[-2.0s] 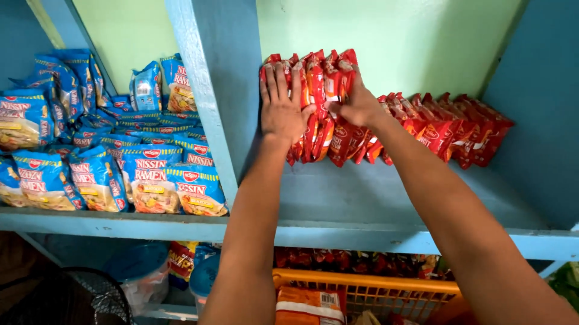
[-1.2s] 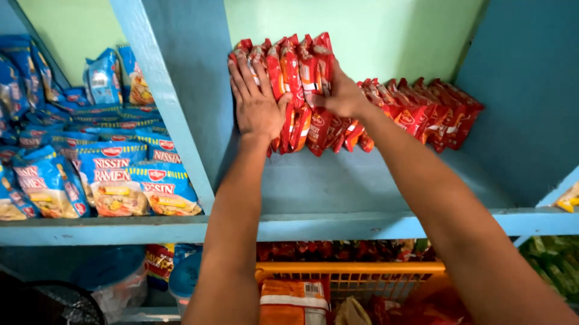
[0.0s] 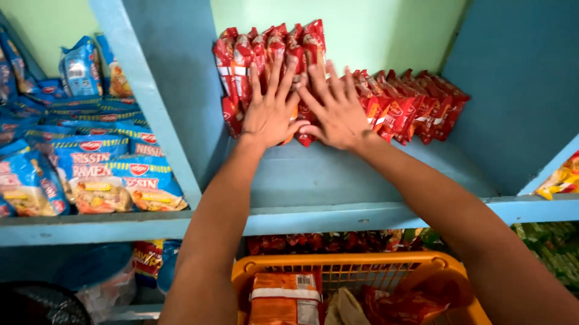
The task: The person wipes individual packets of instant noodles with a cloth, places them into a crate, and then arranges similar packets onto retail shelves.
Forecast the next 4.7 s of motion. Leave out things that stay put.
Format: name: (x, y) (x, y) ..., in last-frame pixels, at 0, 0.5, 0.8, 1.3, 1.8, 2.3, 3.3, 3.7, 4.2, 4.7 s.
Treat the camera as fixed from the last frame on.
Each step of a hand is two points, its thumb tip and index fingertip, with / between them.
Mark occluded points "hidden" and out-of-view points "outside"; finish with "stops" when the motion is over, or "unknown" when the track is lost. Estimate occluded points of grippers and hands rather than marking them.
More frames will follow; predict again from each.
beige wiping cloth: (345, 310) (345, 310) (345, 310) (345, 310) (345, 310) (345, 310) (369, 303) (328, 271) (344, 302) outside
red-orange pancit canton packet: hidden hidden hidden hidden hidden hidden outside (411, 322) (390, 293) (406, 307)
left hand: (310, 123)/(304, 71) (308, 120)/(301, 75) (319, 144)/(317, 97) (310, 143)/(317, 105) (296, 147)/(313, 112) (316, 147)/(329, 104) (352, 279)/(346, 263) (308, 239)/(297, 234) (331, 275)/(321, 249) outside/(384, 290)
right hand: (298, 132)/(302, 79) (299, 127)/(299, 81) (324, 148)/(318, 97) (333, 146)/(321, 109) (367, 144)/(349, 120) (376, 148)/(358, 126) (400, 324)/(406, 309) outside/(416, 314) (416, 273)/(411, 279) (414, 286)/(402, 292)

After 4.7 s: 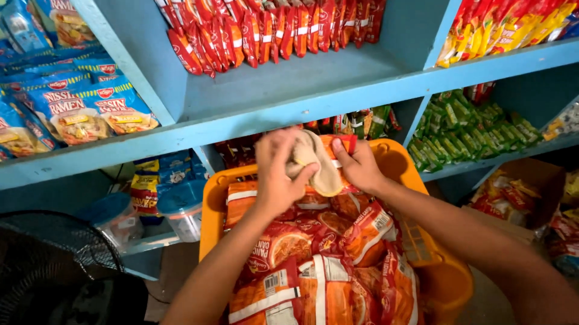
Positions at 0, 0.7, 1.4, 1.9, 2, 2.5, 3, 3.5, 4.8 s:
beige wiping cloth: (312, 161) (299, 173) (310, 179) (314, 175) (300, 166) (301, 171) (319, 178) (328, 190) (285, 177)
red-orange pancit canton packet: (333, 162) (316, 202) (315, 148) (323, 156) (322, 157) (325, 158) (321, 149) (320, 152) (334, 149)
left hand: (316, 166)/(298, 133) (299, 177)/(295, 159) (317, 177)/(286, 142) (315, 170)/(292, 132) (299, 159)/(273, 126) (302, 171)/(288, 134) (334, 186)/(327, 154) (338, 186)/(337, 155) (266, 153)/(261, 145)
right hand: (335, 145)/(330, 155) (314, 183)/(305, 159) (320, 146)/(302, 157) (325, 157)/(303, 159) (335, 148)/(306, 150) (345, 136)/(308, 139) (338, 139)/(308, 143) (339, 147)/(314, 150) (356, 126)/(325, 128)

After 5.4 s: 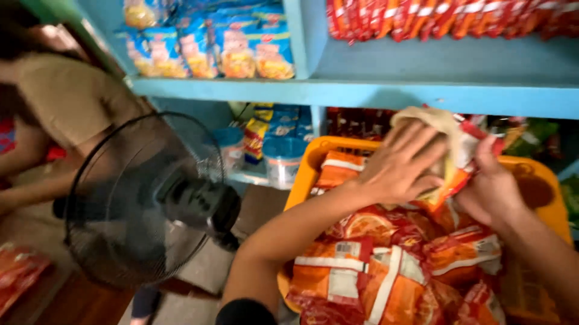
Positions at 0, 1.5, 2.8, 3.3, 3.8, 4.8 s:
beige wiping cloth: (434, 149) (445, 160) (431, 164) (434, 169) (429, 179) (400, 176)
red-orange pancit canton packet: (461, 161) (460, 139) (454, 150) (460, 162) (459, 177) (443, 189)
left hand: (443, 187)/(452, 146) (457, 204)/(462, 158) (446, 203)/(458, 145) (446, 192)/(446, 143) (440, 190)/(446, 149) (409, 155)/(421, 154)
right hand: (491, 136)/(443, 130) (500, 140)/(464, 129) (468, 159)/(440, 160) (502, 141)/(454, 139) (487, 150)/(468, 170) (469, 156)/(452, 172)

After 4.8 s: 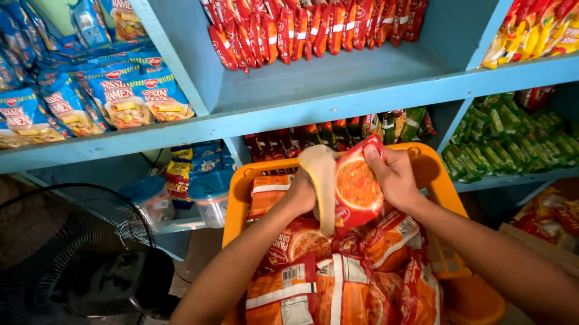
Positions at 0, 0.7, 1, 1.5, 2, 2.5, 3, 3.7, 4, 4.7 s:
beige wiping cloth: (321, 181) (349, 184) (326, 180) (340, 168) (335, 170) (318, 184) (371, 186) (333, 158) (350, 165) (334, 162)
red-orange pancit canton packet: (358, 183) (365, 177) (358, 171) (359, 168) (355, 167) (345, 170) (359, 148) (361, 160) (373, 144) (349, 182)
left hand: (323, 160)/(334, 155) (359, 185)/(345, 145) (329, 169)/(334, 147) (362, 186)/(341, 140) (347, 172)/(324, 133) (307, 150)/(310, 171) (395, 230)/(384, 187) (343, 172)/(325, 132) (377, 210)/(374, 162) (337, 168)/(332, 161)
right hand: (369, 149)/(361, 166) (359, 155)/(354, 167) (379, 139)/(364, 151) (375, 138)/(337, 142) (380, 135)/(358, 146) (376, 141)/(363, 152) (378, 136)/(342, 151) (386, 132)/(364, 139) (385, 134)/(354, 148) (365, 150)/(349, 161)

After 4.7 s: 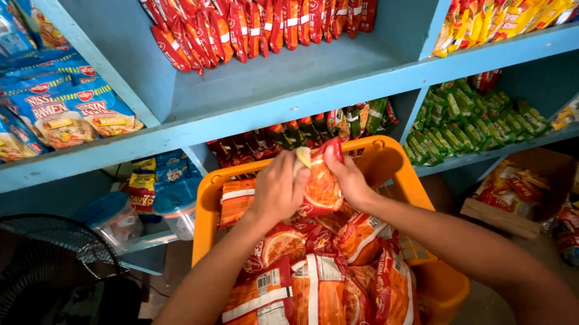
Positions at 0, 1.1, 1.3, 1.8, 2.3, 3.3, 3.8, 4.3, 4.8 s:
beige wiping cloth: (302, 162) (322, 176) (315, 163) (309, 168) (331, 168) (334, 160) (335, 176) (334, 156) (340, 170)
red-orange pancit canton packet: (320, 181) (327, 144) (340, 140) (331, 184) (342, 145) (350, 148) (339, 152) (350, 147) (346, 181)
left hand: (305, 168)/(300, 161) (363, 215)/(360, 171) (346, 193)/(335, 150) (322, 173)/(314, 146) (342, 198)/(353, 173) (349, 199)/(350, 174) (348, 207)/(344, 160) (348, 202)/(343, 157) (348, 207)/(342, 156)
right hand: (333, 147)/(319, 159) (351, 133)/(320, 164) (358, 133)/(314, 150) (340, 143)/(318, 156) (357, 130)/(326, 152) (378, 116)/(337, 133) (344, 135)/(310, 155) (382, 118)/(341, 127) (336, 140)/(317, 149)

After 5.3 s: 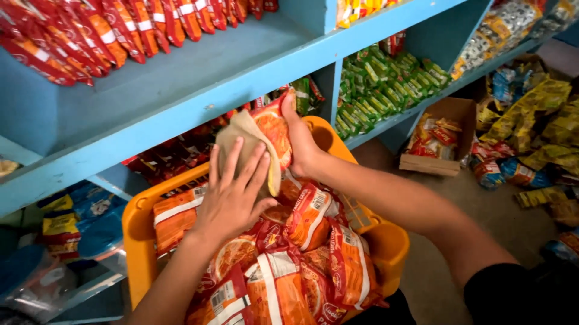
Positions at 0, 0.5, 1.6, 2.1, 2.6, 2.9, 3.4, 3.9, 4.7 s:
beige wiping cloth: (247, 149) (256, 169) (209, 183) (247, 166) (227, 174) (213, 169) (241, 172) (224, 193) (185, 181)
red-orange pancit canton packet: (272, 134) (283, 184) (260, 153) (258, 169) (256, 185) (244, 190) (260, 189) (260, 164) (240, 157)
left hand: (279, 202)/(266, 153) (272, 203)/(256, 149) (213, 181)/(214, 161) (268, 199)/(242, 152) (232, 177)/(215, 164) (212, 165)/(204, 161) (240, 176)/(234, 165) (223, 176)/(224, 160) (167, 153)/(175, 153)
right hand: (290, 97)/(251, 115) (257, 127)/(239, 151) (286, 102)/(250, 123) (273, 175)/(248, 155) (249, 165)/(253, 177) (227, 173)/(233, 171) (246, 159)/(247, 158) (269, 117)/(272, 126) (261, 117)/(260, 125)

